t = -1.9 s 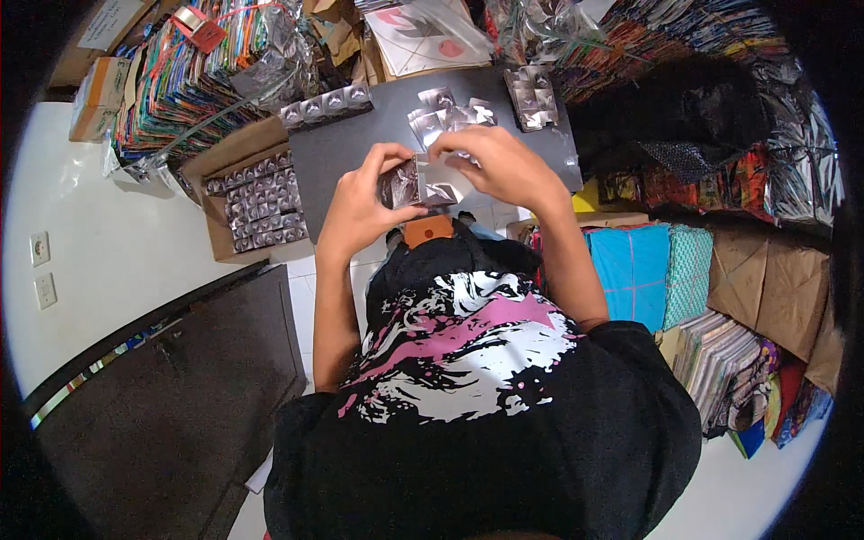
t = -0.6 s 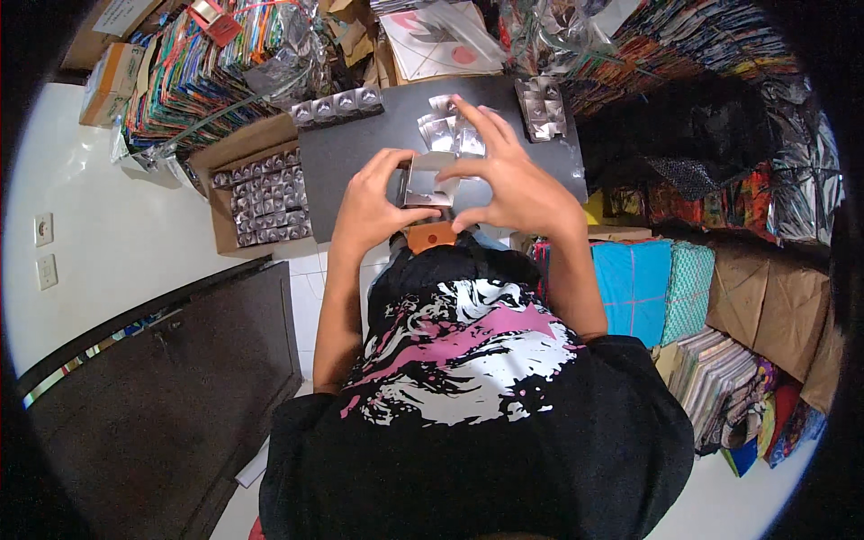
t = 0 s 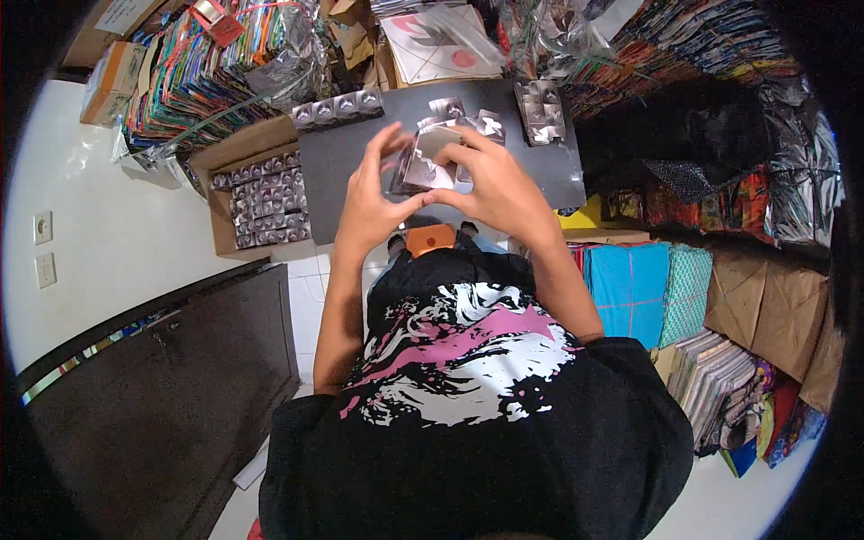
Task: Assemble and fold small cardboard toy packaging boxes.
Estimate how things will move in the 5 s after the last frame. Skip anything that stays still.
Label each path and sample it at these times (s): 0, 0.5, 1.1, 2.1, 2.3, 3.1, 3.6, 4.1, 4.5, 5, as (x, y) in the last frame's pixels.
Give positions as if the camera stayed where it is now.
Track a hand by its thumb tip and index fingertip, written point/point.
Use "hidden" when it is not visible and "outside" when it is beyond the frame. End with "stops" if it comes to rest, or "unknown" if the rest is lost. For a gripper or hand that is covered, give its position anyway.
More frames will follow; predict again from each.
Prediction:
small silver-gray printed cardboard box: (427, 162) (423, 164) (425, 174) (430, 180) (426, 180) (415, 192) (415, 193) (393, 169) stops
left hand: (437, 196)/(403, 131) (430, 189)/(422, 148) (429, 201)/(427, 158) (441, 201)/(424, 156) (439, 199)/(429, 158) (431, 207)/(424, 162) (429, 207)/(420, 163) (365, 157)/(385, 144) (365, 163)/(380, 158) (372, 168)/(378, 150)
right hand: (432, 203)/(445, 168) (450, 167)/(450, 150) (450, 170)/(455, 161) (459, 169)/(455, 162) (461, 163)/(460, 151) (451, 178)/(444, 168) (452, 180)/(446, 171) (483, 139)/(470, 118) (421, 188)/(416, 184) (414, 191)/(411, 188)

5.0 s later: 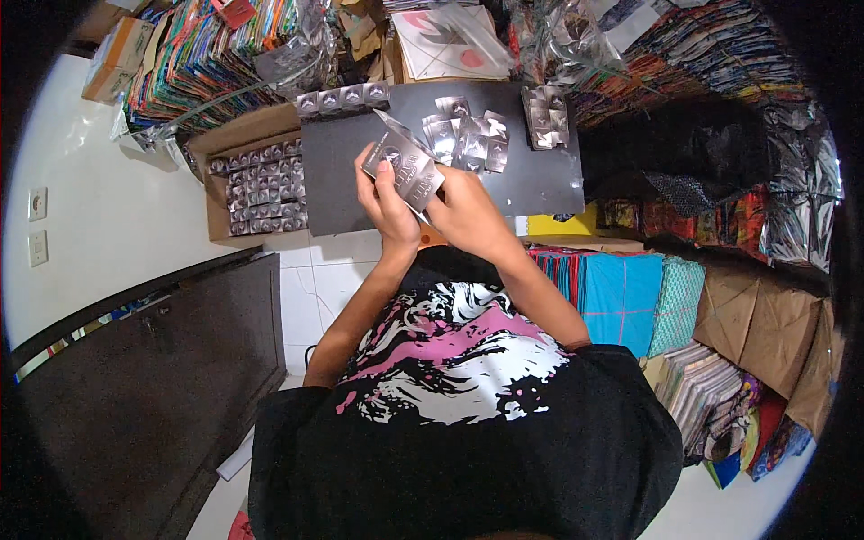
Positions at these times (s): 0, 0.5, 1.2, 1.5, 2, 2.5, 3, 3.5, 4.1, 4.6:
small silver-gray printed cardboard box: (404, 167) (407, 166) (413, 161) (416, 158) (421, 157) (413, 154) (417, 167) stops
left hand: (379, 161)/(386, 145) (379, 160)/(385, 139) (388, 155)/(395, 135) (392, 152)/(396, 131) (402, 151)/(399, 132) (432, 176)/(386, 114) (440, 199)/(412, 133) stops
right hand: (421, 188)/(417, 184) (421, 194)/(417, 180) (423, 192)/(418, 185) (430, 188)/(417, 179) (437, 187)/(425, 179) (472, 157)/(466, 128) (452, 164)/(443, 146) (460, 176)/(448, 161) (454, 172)/(442, 152) (454, 168)/(441, 144)

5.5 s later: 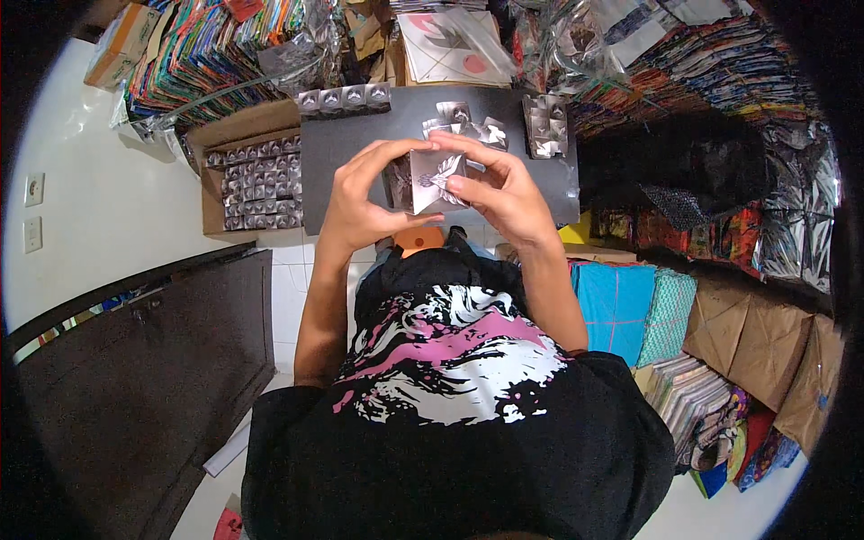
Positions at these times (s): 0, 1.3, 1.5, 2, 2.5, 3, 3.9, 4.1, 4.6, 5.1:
small silver-gray printed cardboard box: (427, 181) (392, 166) (407, 170) (430, 169) (427, 170) (438, 168) (435, 173) (432, 180) (422, 174) (407, 141)
left hand: (439, 214)/(426, 144) (357, 146)/(407, 137) (376, 153)/(417, 143) (391, 143)/(414, 143) (385, 144)/(404, 134) (402, 142)/(416, 132) (426, 173)/(416, 125) (425, 172)/(420, 134) (418, 164)/(411, 137) (412, 145)/(384, 113)
right hand: (446, 185)/(434, 142) (444, 180)/(439, 121) (433, 183)/(426, 127) (474, 146)/(468, 127) (455, 199)/(453, 204) (449, 198)/(447, 206) (438, 170)/(434, 139) (439, 176)/(424, 145) (446, 174)/(437, 138) (448, 184)/(435, 191)

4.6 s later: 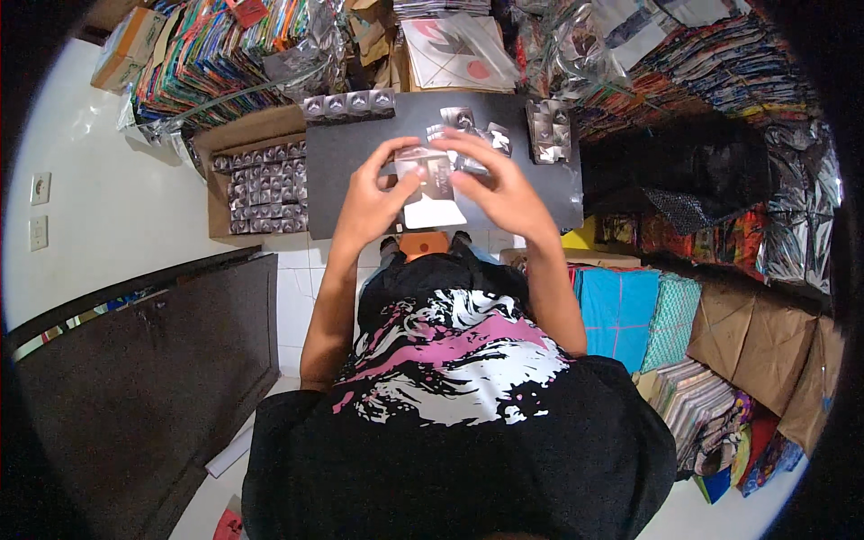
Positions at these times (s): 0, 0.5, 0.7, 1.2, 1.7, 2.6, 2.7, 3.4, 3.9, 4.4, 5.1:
small silver-gray printed cardboard box: (425, 180) (409, 147) (410, 147) (418, 163) (428, 174) (431, 178) (431, 179) (435, 181) (449, 171) (446, 185) (446, 174)
left hand: (421, 170)/(415, 143) (415, 151)/(388, 119) (422, 156)/(383, 117) (418, 198)/(390, 130) (428, 206)/(408, 143) (434, 209)/(420, 150) (433, 210)/(421, 150) (438, 213)/(429, 147) (444, 195)/(435, 151) (435, 184)/(435, 164) (442, 180)/(431, 143)
right hand: (448, 179)/(439, 144) (449, 189)/(438, 196) (449, 178)/(445, 185) (473, 165)/(476, 170) (471, 172)/(470, 121) (447, 201)/(441, 143) (448, 202)/(438, 144) (445, 204)/(444, 146) (432, 182)/(469, 143) (447, 176)/(440, 158) (450, 157)/(445, 147)

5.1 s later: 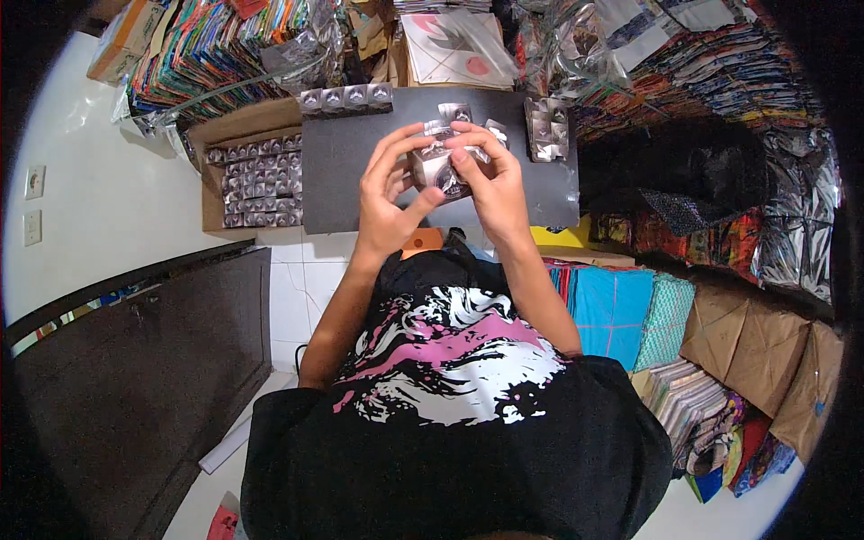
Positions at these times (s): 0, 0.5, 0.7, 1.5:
small silver-gray printed cardboard box: (444, 171) (430, 179) (416, 183) (418, 100)
left hand: (440, 178)/(430, 140) (424, 178)/(417, 151) (409, 176)/(407, 161) (320, 127)/(317, 82)
right hand: (449, 154)/(444, 144) (433, 192)/(434, 142) (427, 218)/(423, 149) (425, 111)/(427, 83)

